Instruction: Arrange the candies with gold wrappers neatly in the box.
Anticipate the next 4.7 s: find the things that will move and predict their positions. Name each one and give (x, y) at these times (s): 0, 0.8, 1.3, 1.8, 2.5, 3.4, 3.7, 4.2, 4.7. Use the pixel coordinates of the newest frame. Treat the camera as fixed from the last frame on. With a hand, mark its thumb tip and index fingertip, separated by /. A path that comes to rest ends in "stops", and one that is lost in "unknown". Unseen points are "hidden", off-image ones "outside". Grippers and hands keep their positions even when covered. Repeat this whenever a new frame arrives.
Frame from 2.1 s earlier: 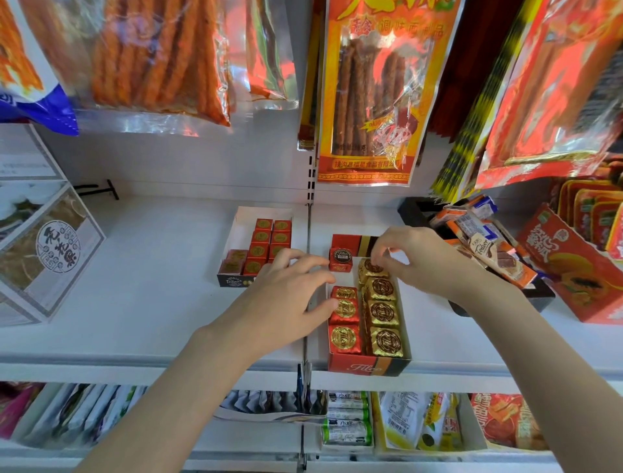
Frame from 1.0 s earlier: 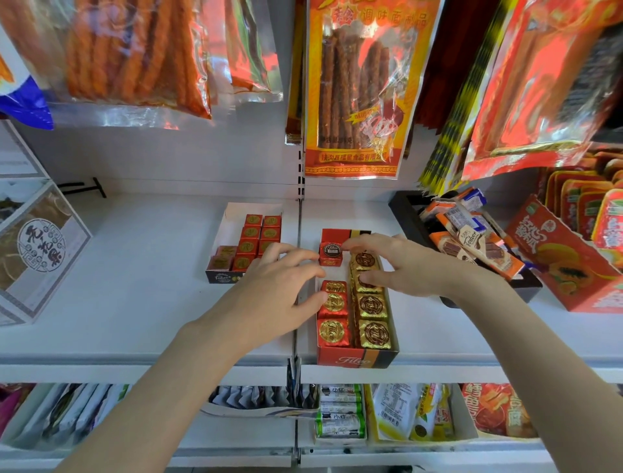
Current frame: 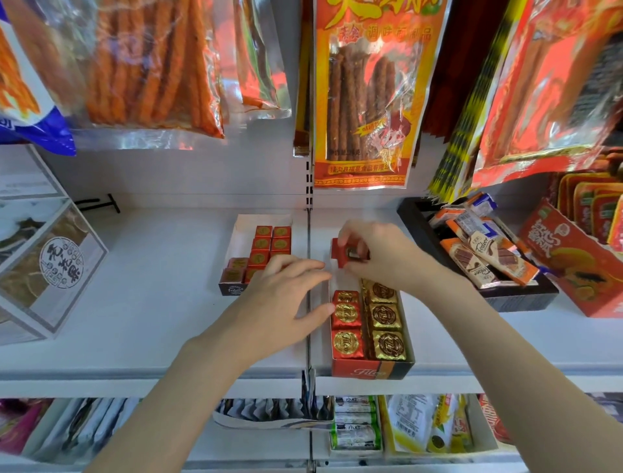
red and gold square candy: (349, 253) (394, 266) (393, 265) (392, 265) (390, 266) (343, 288) (344, 291) (349, 296) (349, 296)
left hand: (337, 298)/(341, 261) (360, 290)/(359, 294) (353, 283)/(368, 275) (355, 287)/(368, 282) (347, 276)/(357, 266) (325, 277)/(338, 253) (344, 298)/(341, 259) (365, 329)/(361, 270) (350, 304)/(350, 267)
right hand: (342, 261)/(337, 242) (389, 273)/(380, 247) (387, 272)/(378, 248) (386, 270)/(376, 247) (384, 271)/(376, 249) (340, 285)/(343, 279) (349, 282)/(339, 277) (390, 290)/(374, 263) (370, 266)/(349, 265)

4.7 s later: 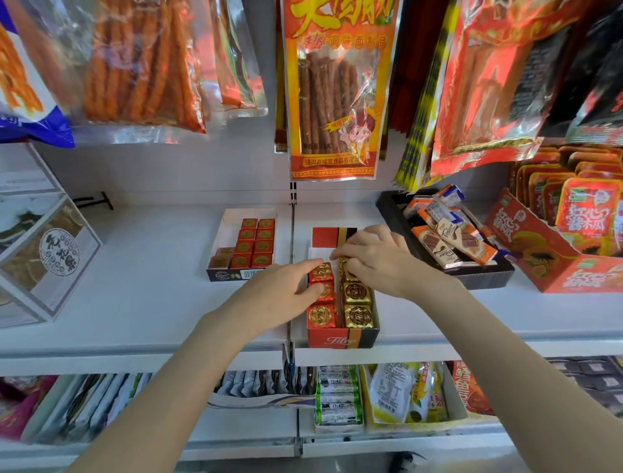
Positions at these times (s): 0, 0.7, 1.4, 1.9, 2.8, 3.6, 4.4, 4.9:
gold square candy: (351, 254) (351, 254) (352, 255) (356, 265) (350, 253) (351, 250) (354, 257) (336, 214)
left hand: (326, 283)/(328, 251) (329, 283)/(331, 250) (333, 289)/(342, 258) (333, 288)/(341, 260) (333, 287)/(339, 260) (331, 289)/(337, 262) (333, 289)/(339, 264) (332, 289)/(338, 258)
right hand: (345, 250)/(327, 251) (350, 235)/(331, 242) (379, 256)/(343, 250) (362, 269)/(350, 264) (346, 258)/(349, 258) (341, 271)/(333, 278) (362, 247)/(329, 257) (377, 233)/(351, 224)

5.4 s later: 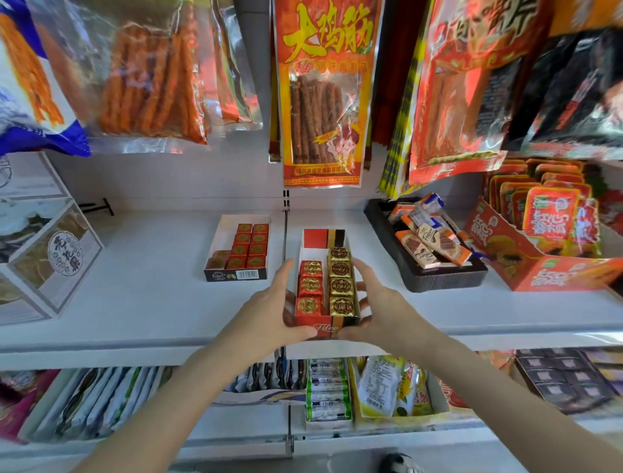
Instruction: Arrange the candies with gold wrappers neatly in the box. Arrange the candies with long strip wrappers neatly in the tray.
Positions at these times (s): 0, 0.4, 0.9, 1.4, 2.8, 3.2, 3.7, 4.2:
red and black candy box: (326, 285) (314, 248) (315, 243) stops
black plastic tray: (426, 247) (426, 247) (426, 247) (420, 246) (402, 283) (402, 286) (396, 284) (401, 285)
orange chocolate bar: hidden hidden hidden hidden (460, 284) (428, 313) (396, 305) (406, 309)
left hand: (321, 330)/(296, 250) (298, 275)/(288, 226) (305, 262)/(307, 234) (366, 291)/(373, 272) (405, 298)/(407, 303) (378, 290)/(392, 303) (356, 295)/(377, 300) (364, 290)/(383, 292)
right hand: (333, 331)/(338, 254) (321, 278)/(343, 230) (394, 271)/(386, 255) (427, 277)/(419, 259) (445, 292)/(425, 292) (429, 320)/(435, 324) (387, 309)/(374, 285) (448, 288)/(421, 293)

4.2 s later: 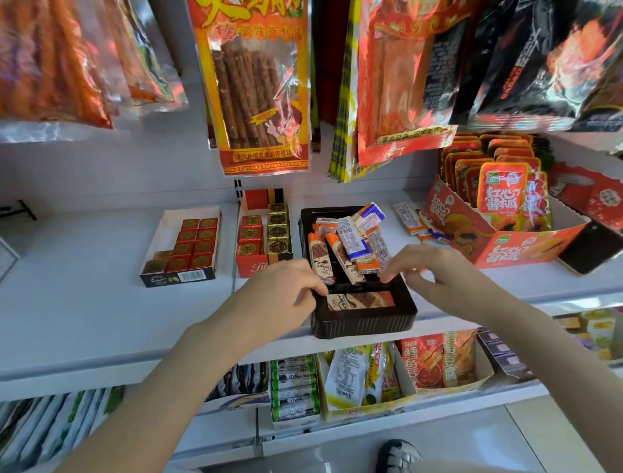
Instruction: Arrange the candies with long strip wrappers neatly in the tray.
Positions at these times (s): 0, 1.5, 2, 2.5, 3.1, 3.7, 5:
orange chocolate bar: (379, 246) (392, 255) (353, 288) (364, 297) stops
orange chocolate bar: hidden hidden hidden (375, 243) (398, 257) hidden hidden
orange chocolate bar: (344, 257) (344, 257) (344, 257) (344, 257) (344, 257) (368, 247) (348, 276)
blue and white chocolate bar: (352, 238) (352, 238) (352, 238) (352, 238) (354, 240) (327, 233) (313, 244)
left hand: (316, 283)/(337, 282) (331, 279)/(339, 247) (327, 292)/(345, 274) (328, 296)/(350, 296) (341, 263)/(374, 229) (330, 237)/(338, 215) (313, 269)/(324, 229)
right hand: (403, 272)/(376, 280) (387, 256)/(387, 214) (368, 267)/(361, 247) (368, 250)/(381, 237) (401, 260)/(404, 258) (357, 258)/(361, 239) (331, 244)/(341, 229)

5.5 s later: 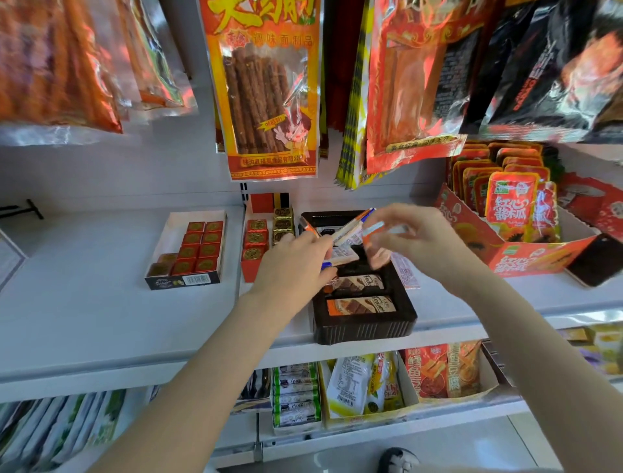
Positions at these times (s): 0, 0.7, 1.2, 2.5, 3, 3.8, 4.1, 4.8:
black plastic tray: (356, 276) (356, 276) (356, 276) (363, 276) (360, 289) stops
orange chocolate bar: (377, 250) (354, 277) (358, 279) (358, 279) hidden hidden hidden hidden
blue and white chocolate bar: (340, 257) (322, 241) (345, 222) hidden (404, 269) stops
orange chocolate bar: (332, 261) (332, 261) (332, 261) (372, 256) (352, 294) (362, 295) stops
orange chocolate bar: (311, 230) (311, 230) (311, 230) (311, 230) (311, 230) (363, 240) (353, 263) (345, 274)
left hand: (340, 258)/(332, 239) (314, 246)/(312, 232) (328, 243)/(328, 216) (338, 277)/(338, 256) (342, 301)/(339, 263) (338, 298)/(366, 279) (337, 298)/(367, 284) (321, 271)/(334, 266)
right hand: (366, 237)/(362, 228) (347, 267)/(339, 264) (369, 215)/(367, 217) (360, 241)/(348, 237) (342, 284)/(333, 281) (361, 241)/(359, 218) (347, 272)/(339, 253) (408, 232)/(408, 221)

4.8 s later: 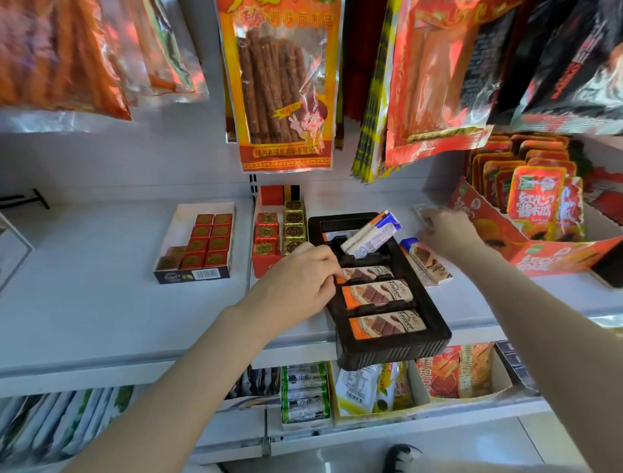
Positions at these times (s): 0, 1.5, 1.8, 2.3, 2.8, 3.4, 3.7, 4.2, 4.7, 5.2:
orange chocolate bar: (428, 216) (362, 272) (373, 271) (373, 271) (373, 271) hidden hidden hidden hidden hidden
orange chocolate bar: hidden (439, 227) (439, 227) (433, 239) (394, 245) (366, 269) stops
blue and white chocolate bar: (375, 237) (375, 237) (375, 237) (375, 237) (375, 237) (372, 236) (370, 221) (377, 219) (422, 246) (464, 246)
orange and white chocolate bar: (364, 232) (364, 232) (364, 232) (364, 232) (364, 232) (361, 233) (365, 224) (362, 246) (344, 225) (357, 209)
left hand: (336, 269)/(349, 264) (337, 263)/(350, 264) (350, 263)/(362, 257) (348, 267)/(360, 262) (338, 268)/(342, 257) (341, 266)/(336, 241) (341, 247)/(338, 218) (355, 247)/(363, 222) (339, 232)/(337, 219) (357, 225)/(360, 211)
right hand: (424, 229)/(423, 217) (368, 256)/(378, 258) (441, 251)/(442, 231) (426, 246)/(442, 233) (393, 248)/(382, 221) (377, 235)/(380, 209) (381, 206)/(378, 195) (388, 207)/(384, 202) (419, 246)/(412, 241) (371, 237)/(368, 235)

